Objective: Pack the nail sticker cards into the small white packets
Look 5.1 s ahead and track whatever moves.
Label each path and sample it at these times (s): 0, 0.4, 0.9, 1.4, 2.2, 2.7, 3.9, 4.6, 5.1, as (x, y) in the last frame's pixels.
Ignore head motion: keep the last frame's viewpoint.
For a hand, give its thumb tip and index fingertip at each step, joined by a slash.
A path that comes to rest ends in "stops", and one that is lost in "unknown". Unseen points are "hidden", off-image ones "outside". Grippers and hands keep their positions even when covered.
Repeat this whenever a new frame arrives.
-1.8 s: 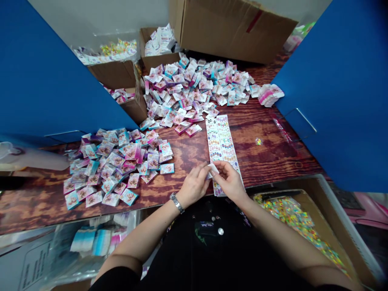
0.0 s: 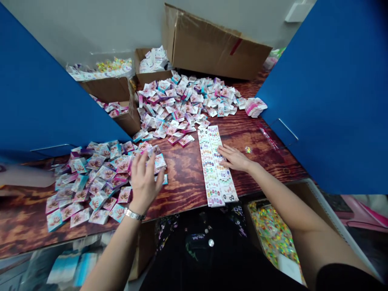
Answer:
small white and pink packet: (187, 140) (187, 140) (187, 140) (187, 140) (187, 140) (187, 140) (190, 163) (197, 179) (197, 182)
nail sticker card: (223, 160) (222, 168) (214, 180) (201, 177) (205, 178) hidden (235, 160) (203, 177) hidden
left hand: (164, 170)/(156, 154) (213, 184)/(217, 185) (206, 179)/(210, 177) (204, 179)/(203, 176) (207, 179)/(207, 180) (206, 181)/(206, 181) (188, 168)/(187, 160) (195, 185)/(198, 173) (196, 187)/(200, 175)
right hand: (221, 162)/(216, 150) (222, 165)/(217, 163) (218, 173)/(212, 169) (210, 184)/(202, 177) (208, 182)/(205, 177) unknown

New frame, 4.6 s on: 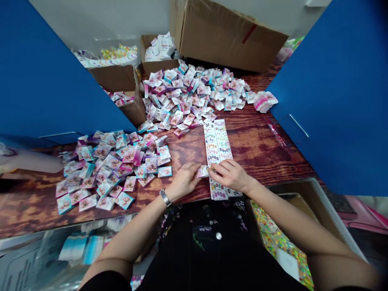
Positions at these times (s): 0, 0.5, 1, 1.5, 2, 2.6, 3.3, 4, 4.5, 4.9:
small white and pink packet: (202, 171) (202, 174) (205, 172) (205, 173) (204, 174) (205, 172) (204, 172) (204, 173) (194, 171) hidden
left hand: (200, 177)/(203, 166) (200, 179)/(205, 167) (200, 178)/(205, 165) (203, 178)/(206, 166) (207, 180)/(207, 166) (202, 179)/(206, 164) (202, 177)/(202, 160) (203, 178)/(203, 161) (191, 174)/(190, 156) (160, 161)/(151, 145)
right hand: (215, 173)/(209, 173) (213, 175)/(205, 176) (210, 170)/(208, 166) (208, 171)/(208, 168) (213, 175)/(209, 173) (209, 171)/(208, 167) (208, 178)/(203, 168) (209, 176)/(207, 166) (207, 179)/(202, 169) (210, 180)/(205, 173)

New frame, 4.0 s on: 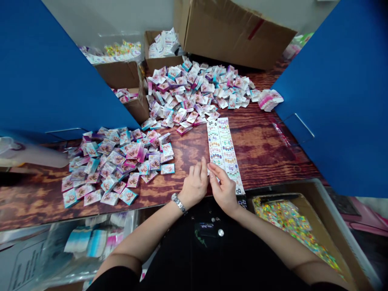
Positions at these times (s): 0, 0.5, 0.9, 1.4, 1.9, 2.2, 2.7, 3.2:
small white and pink packet: (208, 171) (197, 168) hidden hidden hidden hidden hidden hidden
small white and pink packet: hidden hidden hidden hidden hidden (153, 121) (177, 130) (173, 142)
left hand: (206, 175)/(207, 158) (195, 171)/(194, 154) (164, 158)/(156, 141) (176, 152)/(173, 144) (169, 134)/(166, 130) (162, 121)/(152, 112) (182, 130)/(182, 126) (178, 148)/(178, 147)
right hand: (212, 174)/(210, 164) (210, 177)/(206, 166) (213, 178)/(209, 171) (211, 185)/(204, 178) (219, 175)/(214, 169) stops

